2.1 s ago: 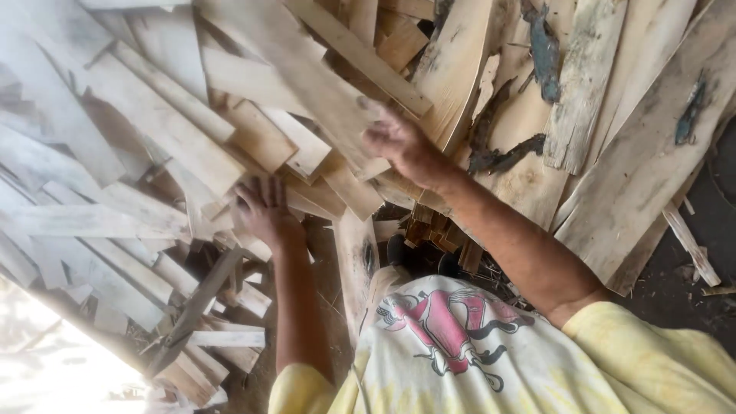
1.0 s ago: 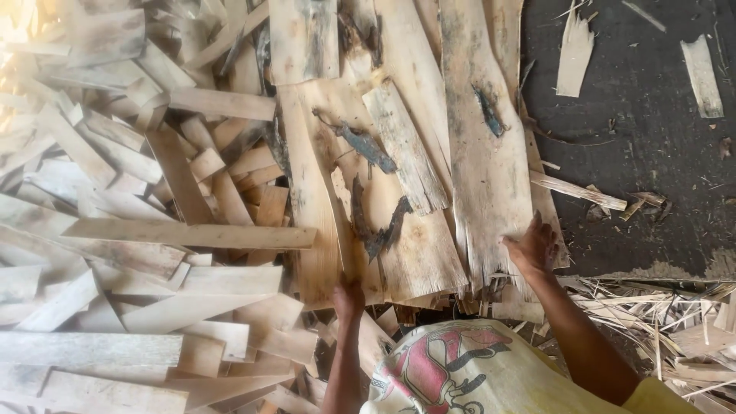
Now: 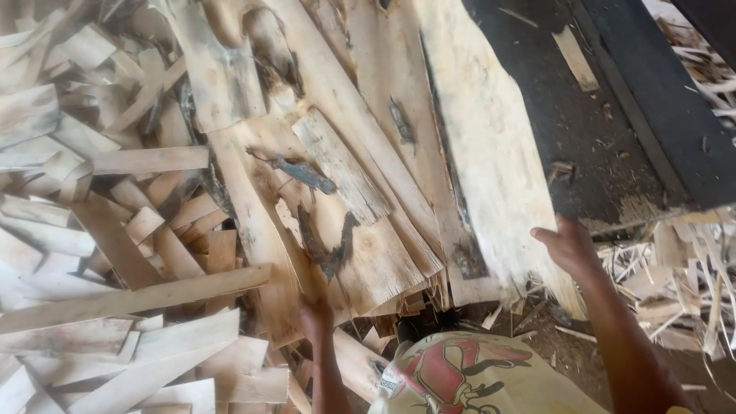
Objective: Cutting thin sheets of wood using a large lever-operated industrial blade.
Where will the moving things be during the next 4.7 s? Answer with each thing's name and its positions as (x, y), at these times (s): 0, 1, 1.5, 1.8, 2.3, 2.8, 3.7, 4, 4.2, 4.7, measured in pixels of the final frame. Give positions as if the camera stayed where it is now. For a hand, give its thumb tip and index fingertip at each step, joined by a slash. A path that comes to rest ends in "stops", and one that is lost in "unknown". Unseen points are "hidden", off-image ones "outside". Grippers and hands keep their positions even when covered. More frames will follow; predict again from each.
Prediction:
long tapered veneer sheet: (489, 132) (669, 115) (730, 101) outside outside (715, 104) (681, 88) (686, 77) (694, 65) (615, 79)
green lever blade with black handle: (713, 29) (713, 29) (713, 29) (728, 47) (724, 48) outside outside outside outside outside
wide veneer sheet with knot hole: (316, 195) (413, 123) stops
left hand: (319, 296)/(298, 292) (563, 199)/(555, 193) (600, 201)/(577, 184) (617, 202)/(594, 175) (629, 219)/(595, 197) (604, 207)/(590, 202) (591, 158)/(575, 149) (603, 138)/(575, 143) (599, 134)/(588, 131) (570, 126)/(553, 127)
right hand: (531, 228)/(560, 212) (624, 216)/(637, 206) (697, 219)/(679, 212) outside outside outside outside outside outside outside

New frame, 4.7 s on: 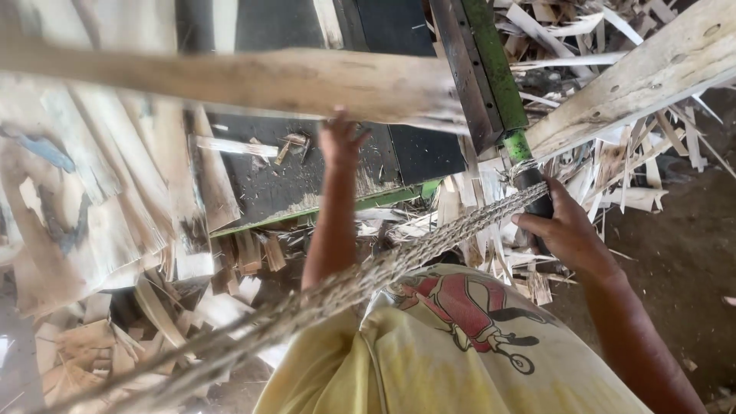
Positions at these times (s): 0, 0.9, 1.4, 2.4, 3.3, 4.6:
long tapered veneer sheet: (259, 83) (257, 135) (254, 135) (312, 137) (318, 139) outside
green lever blade with black handle: (477, 58) (468, 76) (491, 49) (423, 66) (423, 66) hidden
left hand: (331, 112)/(333, 109) (331, 122)/(333, 127) (327, 123)/(328, 127) (340, 193)/(345, 194) (303, 167)/(286, 152) outside
right hand: (515, 218)/(529, 179) (508, 220)/(521, 196) (554, 193)/(556, 170) (477, 238)/(479, 225) (467, 245)/(465, 228) outside

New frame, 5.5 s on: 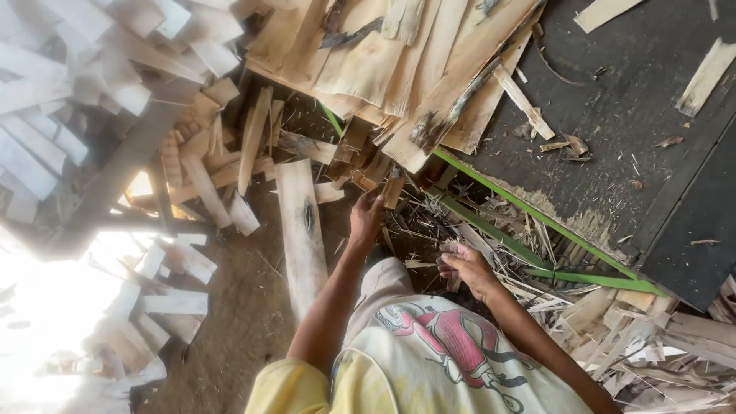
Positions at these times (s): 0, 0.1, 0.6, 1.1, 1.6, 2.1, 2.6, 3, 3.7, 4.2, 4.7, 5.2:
wide veneer sheet with knot hole: (374, 58) (374, 58) (374, 58) (374, 58) (373, 46) (376, 6) outside outside outside outside (428, 39) (448, 40)
short narrow veneer piece: (403, 17) (403, 17) (403, 17) (403, 17) (403, 17) (403, 17) outside outside outside hidden hidden hidden
forked veneer sheet with bark edge: (471, 58) (471, 58) (442, 45) outside outside stops
left hand: (382, 199)/(375, 190) (386, 179)/(373, 170) (382, 166)/(385, 167) (379, 160)/(384, 169) (346, 102)/(353, 110) (368, 133)/(379, 139) (384, 107)/(382, 103) (375, 39)/(373, 46) (318, 107)/(295, 101) (337, 110)/(329, 110) (340, 130)/(345, 132) (360, 180)/(360, 183)
right hand: (443, 256)/(439, 251) (444, 237)/(441, 229) (420, 143)/(445, 136) (473, 155)/(484, 146) (421, 116)/(440, 106) (415, 59)/(451, 38) (440, 85)/(445, 87) (415, 85)/(426, 56) outside (432, 105)/(436, 93) (459, 153)/(475, 142) (396, 97)/(421, 59)

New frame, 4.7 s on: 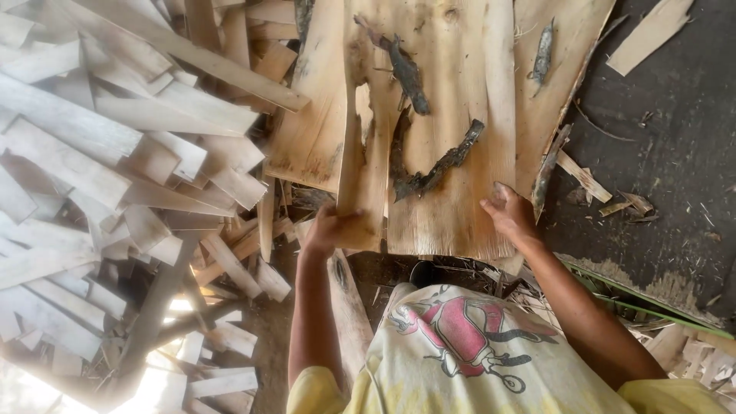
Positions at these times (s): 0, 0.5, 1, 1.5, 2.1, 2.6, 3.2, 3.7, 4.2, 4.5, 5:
wide veneer sheet with knot hole: (437, 109) (462, 119) (430, 91) (445, 102) (433, 77) (471, 19) outside outside outside (524, 61) (558, 62)
short gray-stained veneer piece: outside outside outside outside outside hidden hidden hidden hidden outside (704, 114)
dark curved bark strip: (431, 178) (431, 178) (428, 168) (493, 174) (595, 184) outside stops
left hand: (359, 213)/(365, 211) (386, 254)/(387, 254) (380, 252)/(380, 245) (380, 225)/(382, 214) (372, 209)/(377, 196) (377, 197)/(381, 179) (337, 178)/(338, 161) (313, 206)/(311, 181) (342, 219)/(342, 190) (367, 185)/(372, 159) (393, 180)/(394, 156)
right hand: (484, 204)/(498, 187) (410, 162)/(431, 122) (433, 133)/(438, 130) unknown

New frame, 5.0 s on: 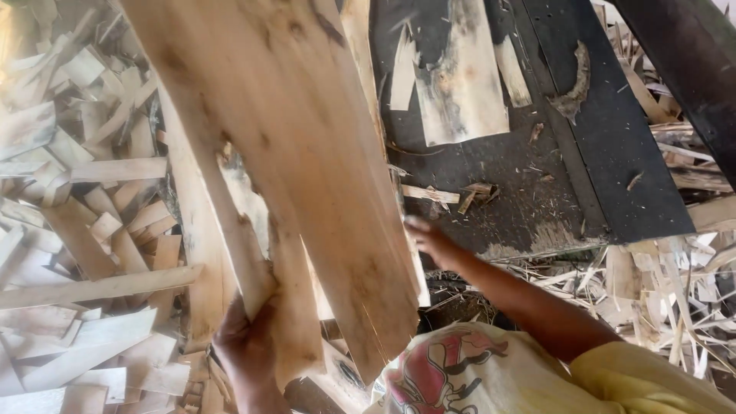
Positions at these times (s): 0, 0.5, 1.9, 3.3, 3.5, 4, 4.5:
wide veneer sheet with knot hole: (293, 149) (376, 125) (409, 117) (528, 127) (524, 128) (524, 123) (494, 135)
left hand: (272, 297)/(258, 278) (341, 223)/(336, 213) (394, 254)/(396, 251) (486, 288)/(474, 266) (487, 285)/(477, 274) (449, 274)/(441, 263) (422, 264)/(428, 273)
right hand: (405, 223)/(406, 217) (505, 138)/(528, 114) (575, 250)/(573, 252) (637, 266)/(637, 240) (639, 265)/(647, 241) (653, 264)/(642, 255) (605, 242)/(603, 220)

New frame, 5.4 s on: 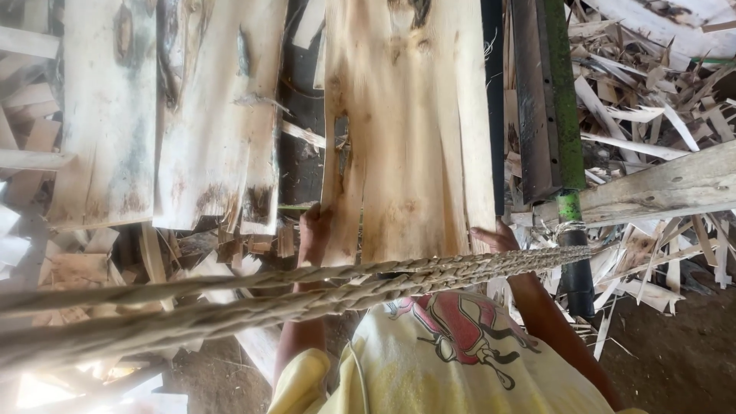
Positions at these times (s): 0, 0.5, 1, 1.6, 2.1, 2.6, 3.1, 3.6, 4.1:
green lever blade with black handle: (550, 98) (550, 98) (550, 98) (550, 98) (550, 98) (561, 100) (556, 107) (550, 114) (544, 114)
wide veneer sheet with knot hole: (405, 103) (412, 114) (418, 87) (428, 98) (430, 105) (432, 115) (435, 130) (435, 124) (434, 132)
left hand: (328, 209)/(331, 221) (339, 209)/(343, 217) (348, 212)/(343, 216) (346, 209)/(363, 207) (378, 217)/(382, 209) (362, 208)/(372, 211) (381, 235)/(375, 224) (384, 210)/(381, 198) (384, 225)/(379, 215)
right hand: (472, 227)/(485, 219) (491, 230)/(489, 221) (470, 249)/(466, 222) (412, 225)/(421, 196) (573, 249)/(557, 241) (568, 269)/(572, 236) (566, 274)/(565, 243) (564, 271)/(568, 239) (556, 281)/(563, 243)

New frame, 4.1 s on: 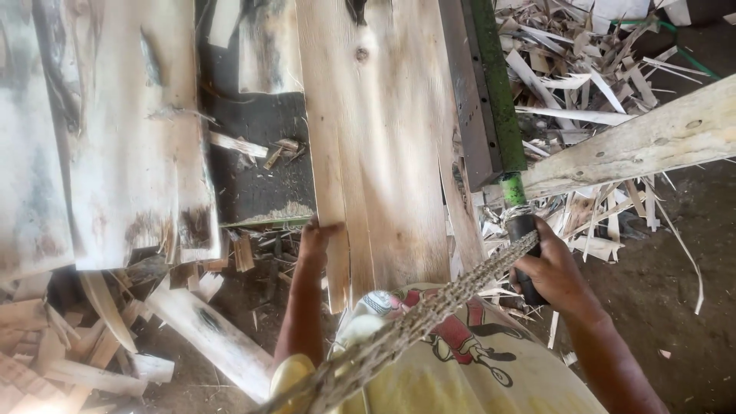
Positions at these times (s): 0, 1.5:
green lever blade with black handle: (483, 92) (478, 111)
left hand: (343, 225)/(336, 214) (350, 177)/(347, 170)
right hand: (515, 260)/(517, 221) (500, 255)/(506, 231)

